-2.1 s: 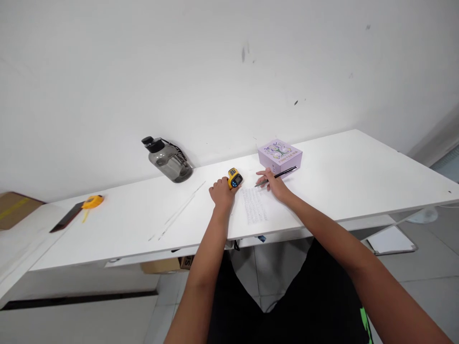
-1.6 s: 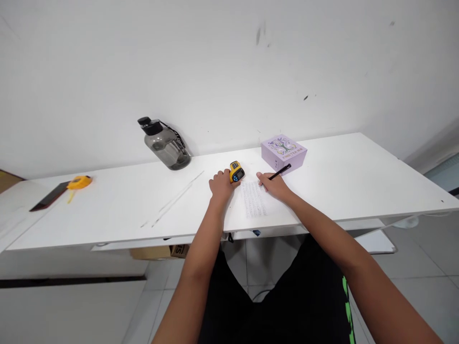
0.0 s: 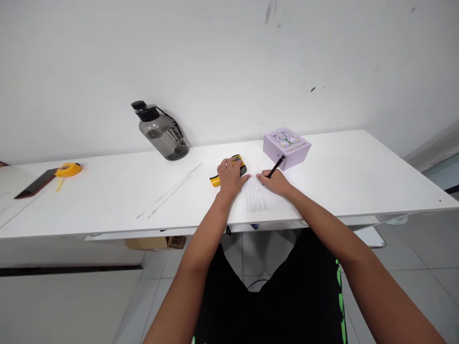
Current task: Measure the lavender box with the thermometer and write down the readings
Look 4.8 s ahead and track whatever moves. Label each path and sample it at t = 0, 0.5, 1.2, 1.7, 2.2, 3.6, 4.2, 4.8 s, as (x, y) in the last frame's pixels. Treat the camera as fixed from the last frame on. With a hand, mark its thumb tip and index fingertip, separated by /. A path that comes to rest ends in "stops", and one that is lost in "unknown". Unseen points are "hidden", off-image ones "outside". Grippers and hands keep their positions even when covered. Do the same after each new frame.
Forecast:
black pen: (274, 169) (274, 168) (273, 170) (272, 170) (271, 169) (258, 173) (255, 178) (261, 179)
right hand: (258, 175)/(266, 183) (258, 176)/(266, 184) (259, 175)/(270, 182) (260, 174)/(270, 182) (260, 176)/(269, 183) (267, 165)/(266, 160) (266, 169)/(263, 168) (287, 152)/(291, 146)

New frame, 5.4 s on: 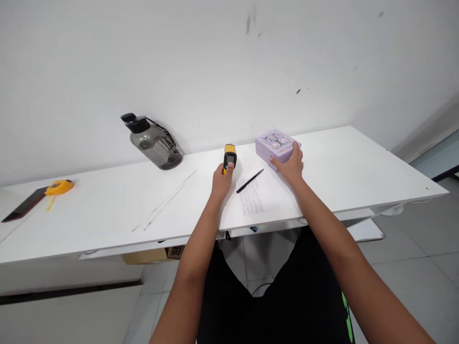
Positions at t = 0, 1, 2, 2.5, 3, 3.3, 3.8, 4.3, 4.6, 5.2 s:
yellow infrared thermometer: (229, 158) (232, 165) stops
lavender box: (278, 149) (261, 144) (257, 146) stops
left hand: (234, 160)/(233, 169) (240, 170)/(241, 162) stops
right hand: (270, 160)/(294, 141) (276, 147)/(267, 151) (269, 152)/(260, 155) stops

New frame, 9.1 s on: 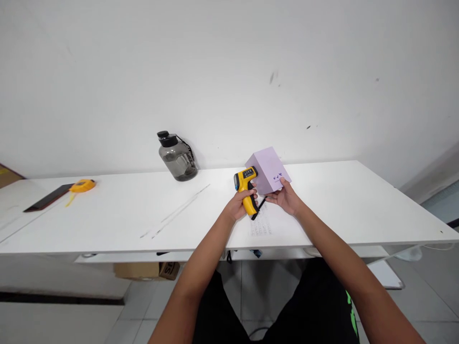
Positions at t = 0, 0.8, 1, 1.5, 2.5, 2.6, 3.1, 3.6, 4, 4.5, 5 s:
yellow infrared thermometer: (245, 187) (245, 187) (245, 187) (242, 185) (239, 185) (240, 186) (240, 186) (239, 186) (238, 184) (244, 177) (238, 183)
lavender box: (268, 170) (268, 171) (268, 171) (275, 166) (278, 174) (277, 174) (276, 175) (276, 176) (286, 171) (295, 173) (296, 173)
left hand: (254, 191)/(254, 186) (255, 191)/(255, 186) (255, 192)/(255, 185) (250, 187)/(250, 183) (239, 183)/(242, 180) (239, 183)/(242, 180) (239, 184)/(243, 181) (239, 184)/(243, 181) (239, 181)/(241, 180) (252, 190)/(242, 178) (245, 193)/(235, 182)
right hand: (279, 177)/(270, 179) (279, 176)/(270, 179) (279, 176)/(270, 179) (287, 173)/(280, 173) (275, 184)/(289, 170) (275, 185)/(289, 170) (273, 187)/(287, 171) (273, 187)/(286, 172) (281, 182)/(298, 169) (286, 180)/(306, 170) (278, 186)/(273, 182)

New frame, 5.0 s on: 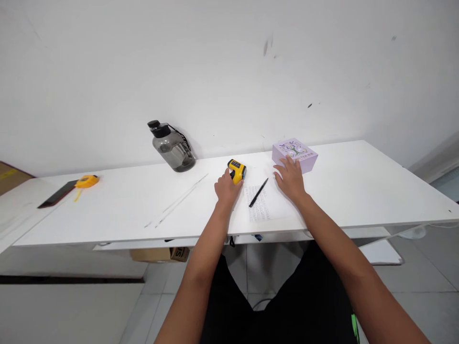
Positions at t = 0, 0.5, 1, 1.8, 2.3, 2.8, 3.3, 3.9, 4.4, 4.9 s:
black pen: (258, 193) (258, 195) (255, 192) (255, 192) (255, 192) (255, 190) (254, 188) (257, 185) (257, 184) (268, 169)
left hand: (244, 181)/(233, 170) (245, 181)/(237, 173) (244, 180)/(235, 172) (243, 181)/(233, 170) (243, 181)/(233, 170) (243, 181)/(234, 170) (244, 181)/(234, 171) (236, 171)/(235, 172) (237, 174)/(234, 172) (240, 174)/(235, 172)
right hand: (276, 172)/(272, 167) (267, 185)/(261, 184) stops

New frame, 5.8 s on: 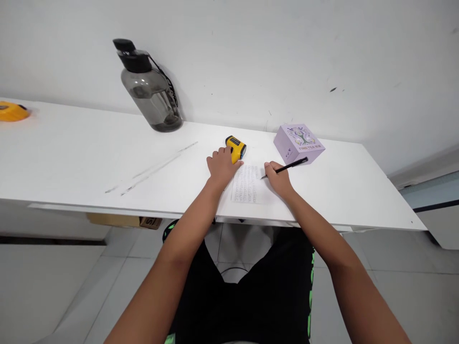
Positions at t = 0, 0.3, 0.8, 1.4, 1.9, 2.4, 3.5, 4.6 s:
black pen: (285, 167) (279, 170) (278, 171) (278, 170) (279, 169) (279, 168) (278, 168) (254, 175)
right hand: (264, 163)/(272, 175) (258, 168)/(264, 178) (257, 169)/(263, 180) (257, 169)/(266, 179) (260, 167)/(269, 178) (260, 168)/(268, 178) (259, 169)/(269, 177) (272, 162)/(271, 149)

